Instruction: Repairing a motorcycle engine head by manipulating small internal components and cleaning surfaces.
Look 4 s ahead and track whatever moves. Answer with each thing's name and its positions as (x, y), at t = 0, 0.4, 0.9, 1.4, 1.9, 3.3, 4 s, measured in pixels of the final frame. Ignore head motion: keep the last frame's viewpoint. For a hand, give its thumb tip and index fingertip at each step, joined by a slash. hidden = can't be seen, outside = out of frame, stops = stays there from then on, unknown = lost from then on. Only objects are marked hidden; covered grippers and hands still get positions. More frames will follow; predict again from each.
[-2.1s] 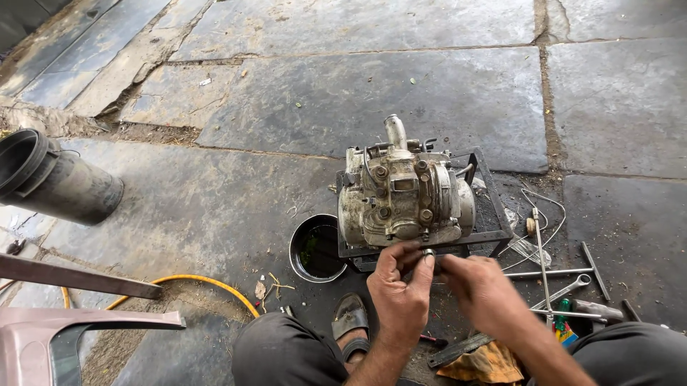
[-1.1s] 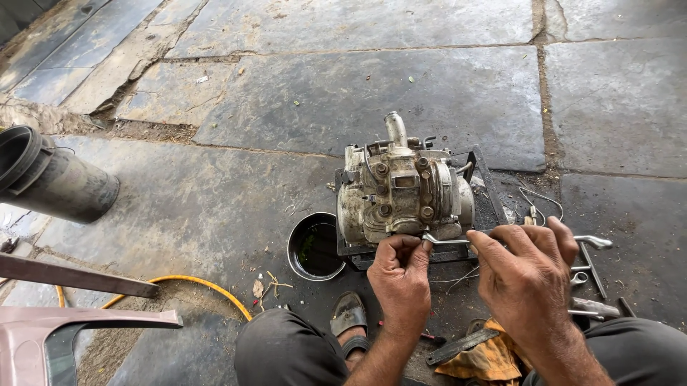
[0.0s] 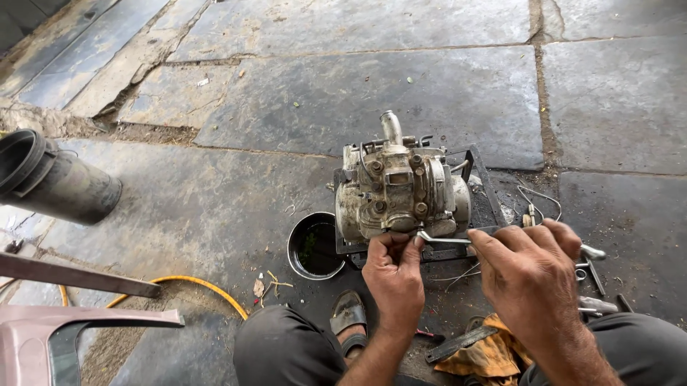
silver offset ring spanner: (507, 244) (454, 251) (449, 258) (510, 239) (485, 243) (511, 238) (425, 250)
right hand: (473, 253)/(471, 238) (459, 258)/(452, 252) (454, 271)/(451, 267) (480, 246)/(477, 236) (480, 251)/(475, 244) (476, 244)/(477, 236) (426, 267)/(417, 265)

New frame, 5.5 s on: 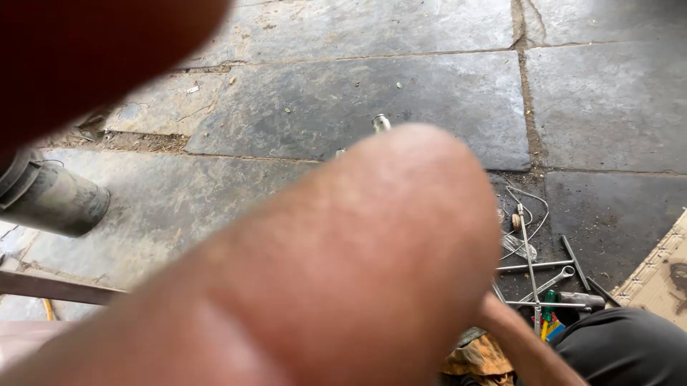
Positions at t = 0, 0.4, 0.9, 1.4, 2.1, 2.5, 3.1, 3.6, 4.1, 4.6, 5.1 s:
silver offset ring spanner: hidden hidden (614, 264) (500, 244) (503, 244) (498, 246) (497, 248) (428, 261) (495, 257) (460, 254) (458, 263)
left hand: (416, 232)/(399, 216) (403, 245)/(384, 228) (404, 267)/(384, 254) (415, 252)/(396, 239) (415, 252)/(395, 238) (416, 251)/(380, 231) (416, 249)/(380, 234) (421, 253)/(379, 231) (427, 255)/(382, 231) (425, 251)/(383, 229) (421, 255)/(380, 231)
right hand: (422, 276)/(413, 270) (477, 281)/(477, 255) (490, 274)/(489, 255) (478, 249)/(478, 239) (476, 250)/(479, 238) (480, 260)/(512, 232) (463, 260)/(505, 255) (435, 275)/(423, 290) (464, 267)/(513, 276) (459, 258)/(465, 268) (448, 267)/(466, 279)

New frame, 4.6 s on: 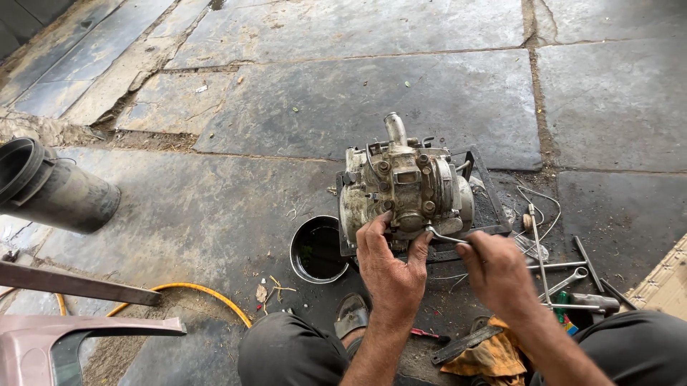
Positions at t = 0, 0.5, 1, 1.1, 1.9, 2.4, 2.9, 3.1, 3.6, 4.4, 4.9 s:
silver offset ring spanner: (462, 242) (460, 250) (497, 234) (492, 237) (495, 242) (508, 233) (431, 237) (432, 251) (508, 231) (432, 237) (507, 234)
right hand: (461, 245)/(467, 255) (450, 252)/(467, 265) (444, 244)/(476, 244) (442, 246)/(471, 249) (440, 247)/(473, 248) (442, 242)/(482, 246) (429, 249)/(412, 269) (439, 259)/(435, 277) (441, 244)/(481, 246) (437, 250)/(426, 270) (443, 245)/(480, 246)

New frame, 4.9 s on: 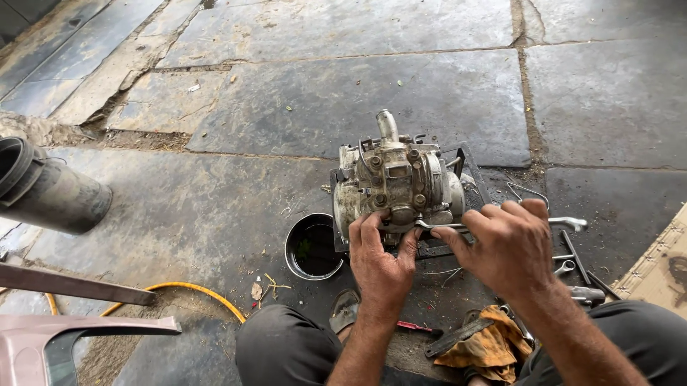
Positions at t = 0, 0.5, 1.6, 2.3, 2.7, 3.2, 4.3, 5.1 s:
silver offset ring spanner: (496, 224) (491, 210) (441, 236) (425, 232) (425, 230) (429, 238) (422, 242) (487, 228)
left hand: (417, 231)/(384, 214) (417, 228)/(384, 214) (417, 230)/(384, 218) (415, 229)/(385, 218) (413, 230)/(382, 218) (391, 231)/(378, 222) (388, 229)/(384, 228) (419, 232)/(375, 212)
right hand: (435, 236)/(471, 236) (438, 228)/(465, 230) (430, 237)/(446, 247) (427, 238)/(425, 252) (426, 241)/(423, 254) (408, 240)/(437, 247) (414, 246)/(432, 264) (449, 241)/(493, 241)

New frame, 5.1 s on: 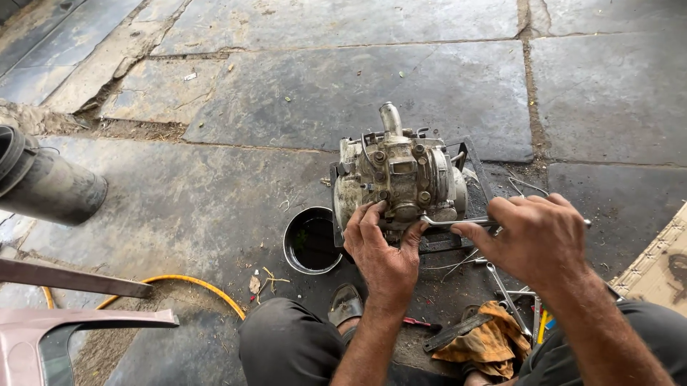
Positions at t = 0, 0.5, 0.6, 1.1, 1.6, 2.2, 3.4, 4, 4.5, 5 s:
silver offset ring spanner: (496, 222) (487, 227) (485, 228) (458, 238) (437, 234) (497, 225) (481, 226) (478, 231) (480, 230) (471, 231)
left hand: (426, 225)/(381, 205) (422, 225)/(393, 211) (422, 226)/(394, 212) (423, 227)/(395, 213) (423, 226)/(394, 211) (430, 228)/(399, 209) (421, 224)/(396, 211) (418, 230)/(379, 214) (407, 228)/(385, 212) (409, 226)/(390, 214)
right hand: (457, 234)/(502, 234) (455, 237)/(505, 245) (455, 237)/(506, 246) (445, 240)/(468, 257) (438, 242)/(449, 265) (466, 236)/(519, 244) (447, 233)/(492, 244) (444, 234)/(483, 247) (446, 234)/(483, 246) (443, 232)/(472, 245)

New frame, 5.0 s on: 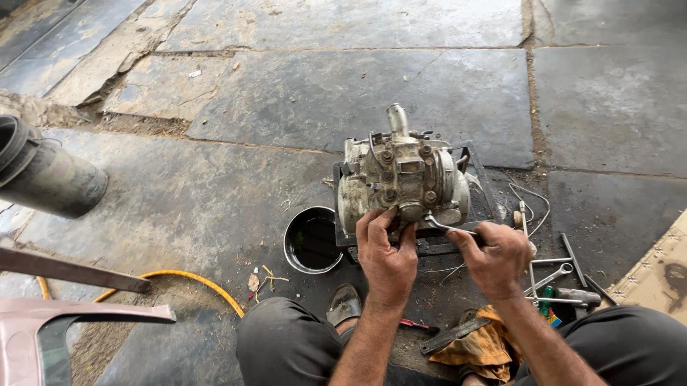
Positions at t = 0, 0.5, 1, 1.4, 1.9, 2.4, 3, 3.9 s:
silver offset ring spanner: (474, 234) (491, 242) (496, 231) (506, 230) (497, 230) (498, 231) (497, 231) (475, 238)
left hand: (414, 226)/(397, 213) (425, 234)/(399, 206) (427, 229)/(396, 210) (427, 228)/(396, 212) (424, 227)/(402, 206) (418, 222)/(399, 212) (427, 227)/(400, 212) (429, 226)/(400, 211)
right hand: (447, 233)/(475, 248) (459, 245)/(496, 257) (452, 239)/(499, 248) (456, 239)/(496, 240) (449, 233)/(492, 242) (447, 235)/(492, 245) (446, 234)/(492, 249) (442, 236)/(468, 250)

